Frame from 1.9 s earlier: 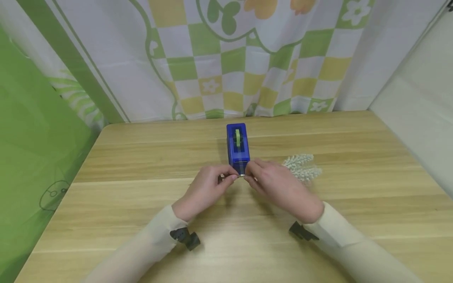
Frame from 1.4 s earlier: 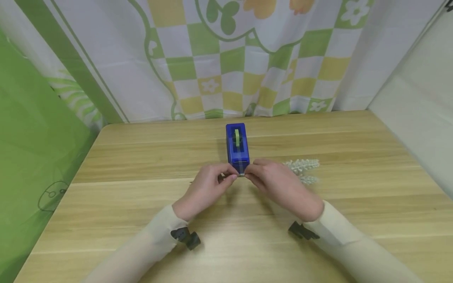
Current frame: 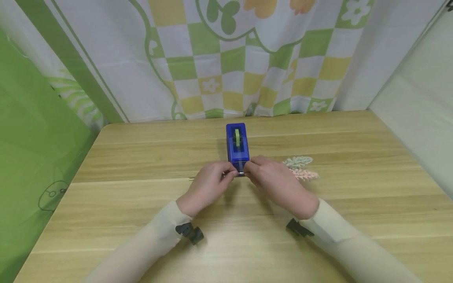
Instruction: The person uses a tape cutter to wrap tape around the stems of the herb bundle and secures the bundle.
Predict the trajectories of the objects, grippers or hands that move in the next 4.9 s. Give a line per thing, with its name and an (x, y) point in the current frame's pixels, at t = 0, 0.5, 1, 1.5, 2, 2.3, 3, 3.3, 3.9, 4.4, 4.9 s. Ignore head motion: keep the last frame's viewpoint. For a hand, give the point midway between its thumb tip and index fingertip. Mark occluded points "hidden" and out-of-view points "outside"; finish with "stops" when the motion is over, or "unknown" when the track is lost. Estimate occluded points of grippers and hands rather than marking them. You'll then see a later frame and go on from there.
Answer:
left hand: (240, 174) (240, 172) (241, 172) (242, 172) (238, 156) stops

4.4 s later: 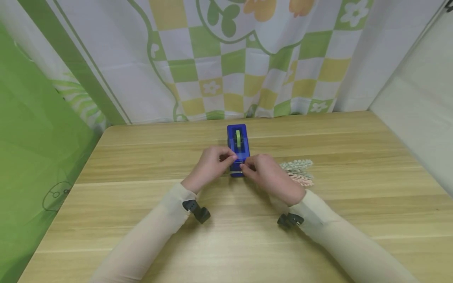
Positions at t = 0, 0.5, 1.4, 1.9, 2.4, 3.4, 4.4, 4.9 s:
left hand: (240, 159) (240, 159) (240, 159) (240, 159) (240, 159) (239, 157) (242, 177) (242, 176)

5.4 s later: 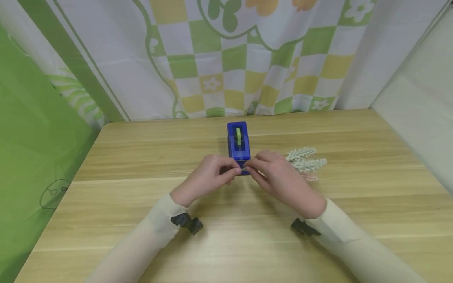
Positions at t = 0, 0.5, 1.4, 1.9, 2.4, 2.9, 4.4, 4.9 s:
green and pink herb bundle: (302, 163) (301, 163) (300, 163) (301, 166) (299, 162) (300, 165) (288, 138) (295, 135)
right hand: (249, 170) (248, 171) (249, 174) (248, 175) (246, 173) (248, 173) (249, 162) (257, 160)

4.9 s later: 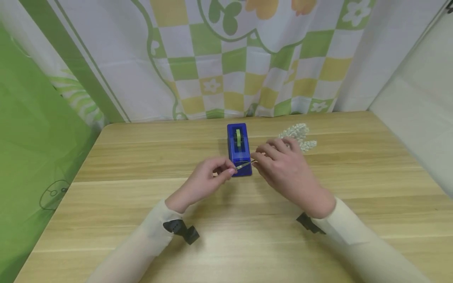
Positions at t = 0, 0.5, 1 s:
green and pink herb bundle: (294, 137) (302, 165) (308, 183)
left hand: (238, 172) (239, 182) (241, 192)
right hand: (257, 161) (263, 181) (262, 191)

